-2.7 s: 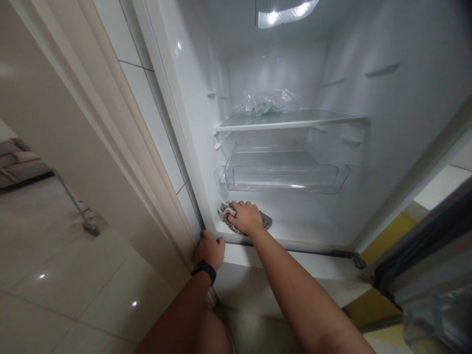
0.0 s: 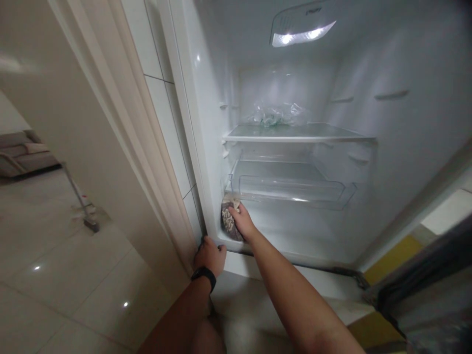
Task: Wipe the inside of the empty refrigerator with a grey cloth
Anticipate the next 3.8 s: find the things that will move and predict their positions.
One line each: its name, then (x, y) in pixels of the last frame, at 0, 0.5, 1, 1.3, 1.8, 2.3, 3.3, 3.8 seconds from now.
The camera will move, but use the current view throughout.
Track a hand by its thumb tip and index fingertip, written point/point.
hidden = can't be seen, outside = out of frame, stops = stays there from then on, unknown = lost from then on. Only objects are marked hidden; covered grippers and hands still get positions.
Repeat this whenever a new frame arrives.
right hand: (229, 208)/(229, 202) (225, 218)/(225, 209) (227, 211)/(227, 205) (230, 205)/(230, 203) (233, 198)/(232, 196) (233, 198)/(233, 199) (228, 212)/(229, 210) (225, 216)/(227, 210)

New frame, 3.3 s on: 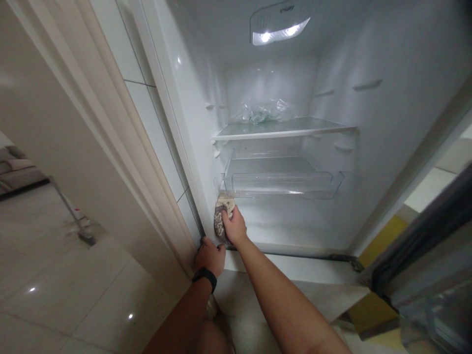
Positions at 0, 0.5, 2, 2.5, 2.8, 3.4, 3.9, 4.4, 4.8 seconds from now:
grey patterned cloth: (222, 219) (220, 220) (302, 234) (272, 242) (251, 234) (235, 220) (230, 226) (246, 235) (280, 220)
right hand: (224, 211)/(225, 209) (221, 215)/(223, 209) (300, 232)/(307, 229) (268, 242)/(272, 235) (247, 233)/(250, 226) (229, 215)/(234, 210) (224, 228)/(227, 225) (245, 239)/(247, 236) (279, 214)/(283, 214)

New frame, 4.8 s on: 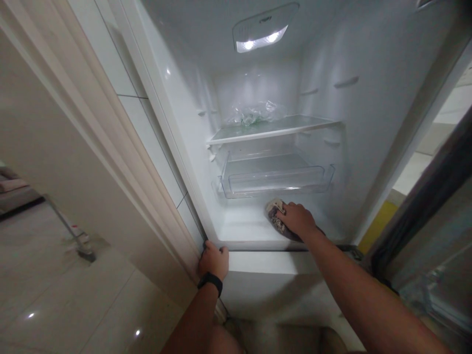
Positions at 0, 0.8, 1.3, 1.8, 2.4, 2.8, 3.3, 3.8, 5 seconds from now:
grey patterned cloth: (280, 217) (257, 225) (229, 231) (228, 232) (228, 231) (232, 232) (272, 234) (267, 233) (230, 231)
right hand: (278, 211)/(282, 211) (251, 222)/(255, 219) (224, 240)/(227, 230) (225, 241)/(226, 229) (223, 241)/(226, 228) (232, 242)/(232, 227) (270, 239)/(271, 225) (264, 239)/(265, 224) (225, 235)/(228, 221)

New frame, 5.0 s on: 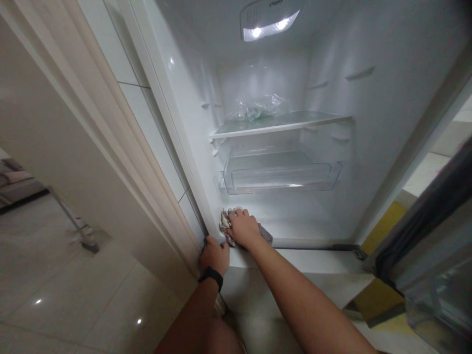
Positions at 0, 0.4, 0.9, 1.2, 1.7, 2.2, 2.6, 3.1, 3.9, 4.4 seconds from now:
grey patterned cloth: (232, 227) (232, 214) (232, 223) (230, 234) (276, 219) (262, 211) (231, 225) (232, 233) (237, 234) (239, 235)
right hand: (226, 230)/(229, 217) (228, 210)/(231, 203) (225, 220)/(229, 217) (228, 241)/(229, 234) (276, 217)/(279, 214) (257, 207)/(260, 204) (224, 221)/(227, 217) (233, 234)/(233, 228) unknown

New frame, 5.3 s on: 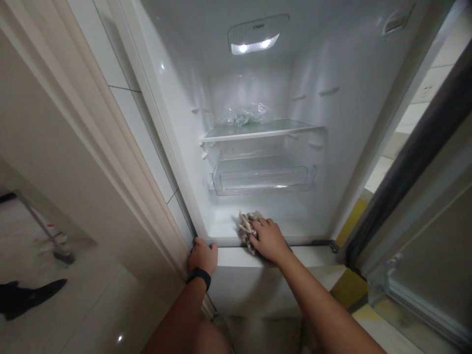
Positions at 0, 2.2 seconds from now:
grey patterned cloth: (251, 231) (222, 210)
right hand: (250, 234)/(251, 225) (222, 212)/(218, 203)

